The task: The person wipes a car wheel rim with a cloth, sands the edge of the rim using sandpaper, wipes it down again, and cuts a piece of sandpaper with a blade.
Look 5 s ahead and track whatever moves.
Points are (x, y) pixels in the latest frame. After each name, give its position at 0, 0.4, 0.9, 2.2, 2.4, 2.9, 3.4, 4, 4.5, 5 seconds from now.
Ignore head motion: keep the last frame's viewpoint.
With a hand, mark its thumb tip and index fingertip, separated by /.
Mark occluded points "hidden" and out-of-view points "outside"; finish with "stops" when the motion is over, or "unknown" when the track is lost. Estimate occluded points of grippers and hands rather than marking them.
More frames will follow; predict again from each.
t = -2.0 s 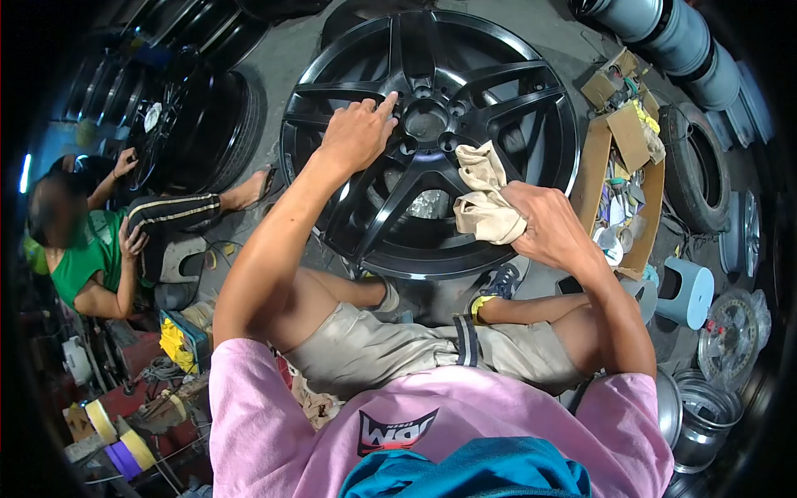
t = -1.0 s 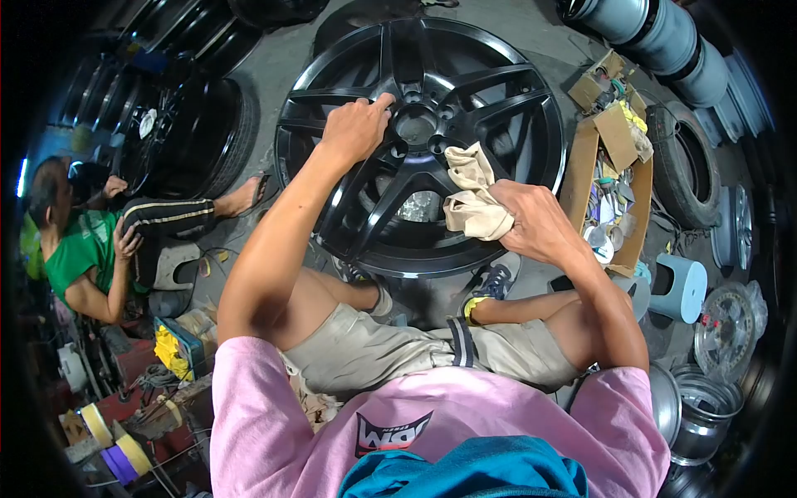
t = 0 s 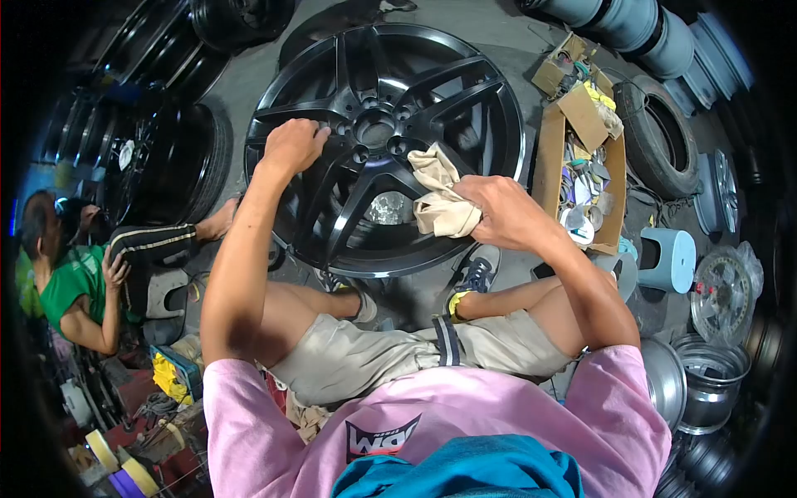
beige wiping cloth: (442, 195) (534, 139) (522, 169) (335, 305) (321, 316) stops
left hand: (327, 129)/(315, 133) (318, 126)/(305, 130) (278, 133)/(273, 134) (304, 354)/(299, 349) (217, 358)/(209, 378) (322, 381)/(317, 344) (323, 376)/(323, 358) (256, 362)/(245, 341) (321, 369)/(317, 352) (315, 373)/(315, 355)
right hand: (469, 216)/(465, 201) (559, 151)/(560, 137) (531, 188)/(536, 173) (342, 318)/(339, 308) (286, 296)/(287, 286) (266, 264)/(257, 253) (277, 256)/(277, 246) (267, 264)/(270, 257) (258, 248)/(260, 243) (266, 235)/(272, 226)

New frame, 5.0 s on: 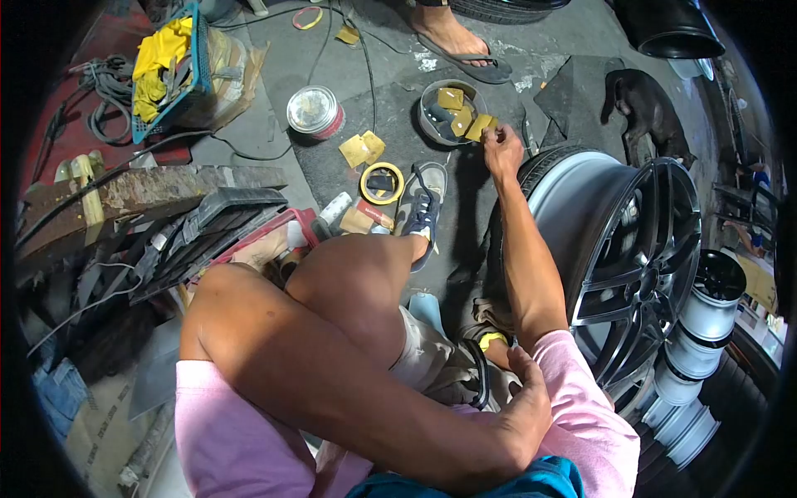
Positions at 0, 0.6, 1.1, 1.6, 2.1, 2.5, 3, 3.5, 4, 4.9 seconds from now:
beige wiping cloth: (489, 312) (489, 312) (489, 312) (489, 312) (489, 312) (489, 312) (490, 325) (491, 336) (550, 324) (586, 237)
small yellow-backed dark sandpaper piece: (481, 127) (484, 132) (477, 141) (484, 134) (483, 139) (481, 222) (514, 296) (547, 390) (600, 449) (630, 386)
left hand: (520, 421)/(512, 389) (520, 415)/(518, 376) (517, 420)/(513, 383) (516, 418)/(517, 382) (497, 412)/(509, 384) (492, 431)/(493, 401) (526, 404)/(536, 390) (544, 369)/(558, 327) (600, 328)/(602, 319) (636, 290)/(648, 271)
right hand: (485, 129)/(494, 129) (488, 135)/(493, 125) (479, 150)/(482, 134) (489, 138)/(494, 138) (482, 142)/(485, 148) (475, 223)/(485, 228) (486, 317)/(494, 304) (521, 372)/(525, 362) (570, 422)/(575, 404) (583, 276)/(590, 253)

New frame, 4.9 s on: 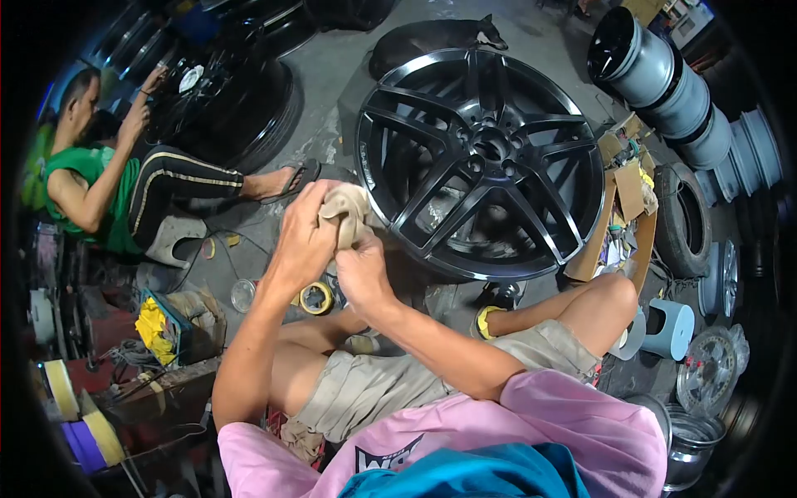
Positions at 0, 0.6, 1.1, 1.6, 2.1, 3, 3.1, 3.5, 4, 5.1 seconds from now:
beige wiping cloth: (347, 212) (268, 188) (323, 216) (355, 265) (369, 246) (354, 249) (357, 250) (347, 241) (337, 239) (328, 266)
small yellow-backed dark sandpaper piece: (356, 258) (292, 225) (347, 270) (380, 296) (385, 305) (395, 321) (392, 323) (395, 311) (389, 264) (368, 196)
left hand: (331, 210)/(340, 186) (268, 190)/(278, 184) (306, 224)/(315, 208) (356, 273)/(364, 261) (380, 219)/(375, 234) (377, 214)/(365, 225) (382, 216)/(369, 227) (372, 206)/(358, 219) (371, 220)/(352, 232) (341, 251)/(330, 248)
right hand: (328, 241)/(315, 228) (289, 237)/(282, 227) (325, 245)/(319, 239) (380, 301)/(383, 290) (377, 312)/(380, 301) (388, 328)/(386, 318) (386, 329)/(385, 319) (387, 317)/(387, 307) (398, 274)/(391, 262) (367, 215)/(359, 202)

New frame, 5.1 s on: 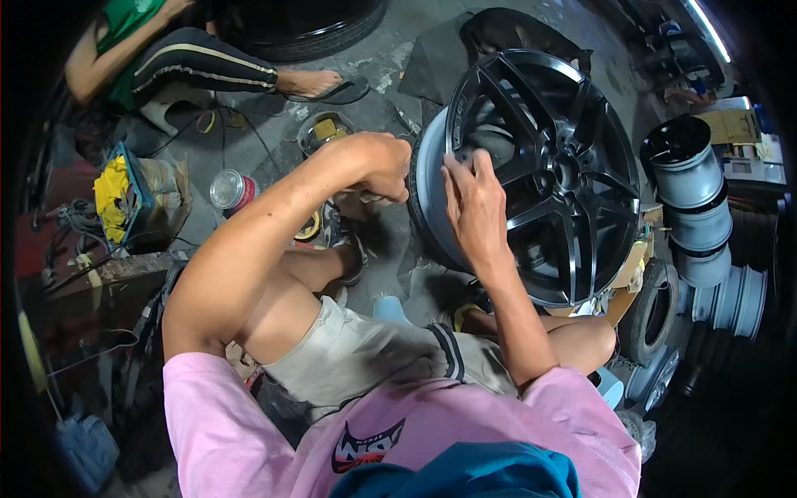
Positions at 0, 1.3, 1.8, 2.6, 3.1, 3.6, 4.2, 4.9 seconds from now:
beige wiping cloth: (361, 203) (372, 196) (366, 194) (386, 139) (432, 144) (404, 259) (427, 163) (412, 284)
small yellow-backed dark sandpaper piece: (461, 157) (458, 143) (456, 158) (458, 150) (447, 260) (398, 301) (392, 305) hidden
left hand: (399, 197)/(382, 187) (404, 198)/(392, 178) (402, 195)/(389, 177) (434, 108)/(405, 105) (455, 133)/(430, 121) (428, 253)/(417, 231) (457, 153)/(424, 139) (440, 292)/(425, 265)
right hand: (448, 175)/(448, 158) (448, 155)/(454, 148) (449, 168)/(454, 163) (450, 161)/(454, 158) (445, 267)/(444, 257) (396, 311)/(396, 303) (391, 313)/(386, 304) (391, 316)/(389, 288)

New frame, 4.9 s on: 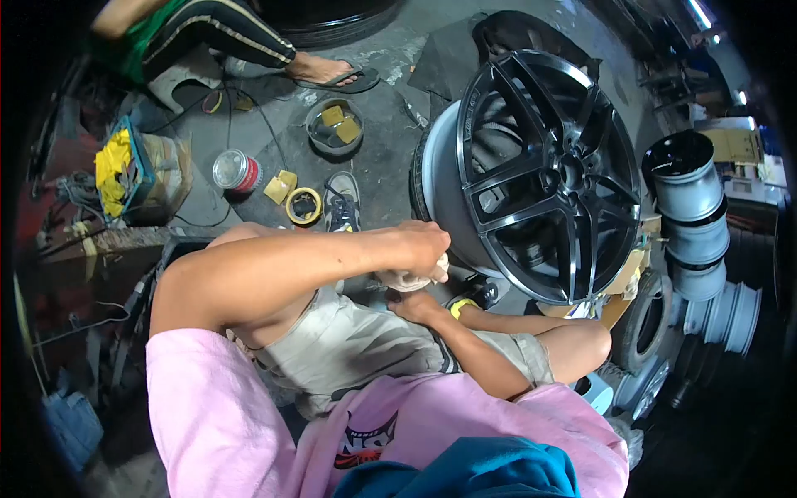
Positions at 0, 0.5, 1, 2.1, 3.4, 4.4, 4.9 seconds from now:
beige wiping cloth: (413, 273) (366, 197) (427, 178) (388, 146) (345, 218) (373, 261) (415, 283)
left hand: (442, 282)/(428, 254) (430, 213)/(454, 180) (425, 208)/(465, 174) (439, 159)/(462, 135) (389, 270)/(389, 265) (383, 325)/(385, 306) (369, 190)/(373, 156)
right hand: (388, 306)/(388, 278) (387, 302)/(389, 291) (375, 288)/(377, 280) (382, 293)/(381, 282) (401, 259)/(407, 255) (357, 244)/(363, 255) (411, 266)/(414, 259)

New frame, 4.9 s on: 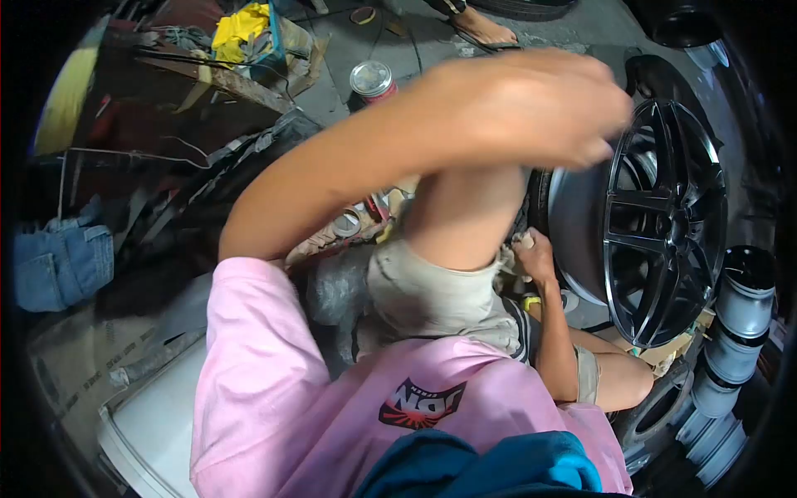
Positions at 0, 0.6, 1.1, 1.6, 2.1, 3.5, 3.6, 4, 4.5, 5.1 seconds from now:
beige wiping cloth: (509, 261) hidden hidden hidden hidden hidden hidden hidden (625, 382) hidden
pale blue-grey sandpaper piece: hidden (429, 194) (429, 194) (429, 194) (429, 194) (419, 166) (423, 167) (442, 152) (624, 243) (661, 381)
left hand: (600, 149)/(608, 125) (348, 213)/(342, 211) (337, 213)/(338, 203) (307, 218)/(303, 209) (428, 211)/(423, 210) (412, 173)/(415, 181) (415, 175)/(418, 182) (427, 163)/(431, 167) (625, 264)/(625, 249) (651, 335)/(660, 322)
right hand: (513, 244)/(518, 239) (506, 264)/(511, 256) (509, 269)/(514, 261) (509, 272)/(513, 264) (515, 280)/(518, 273) (519, 278)/(520, 271) (517, 276)/(518, 269) (517, 274)/(517, 265) (611, 375)/(630, 358) (652, 387)/(655, 383)

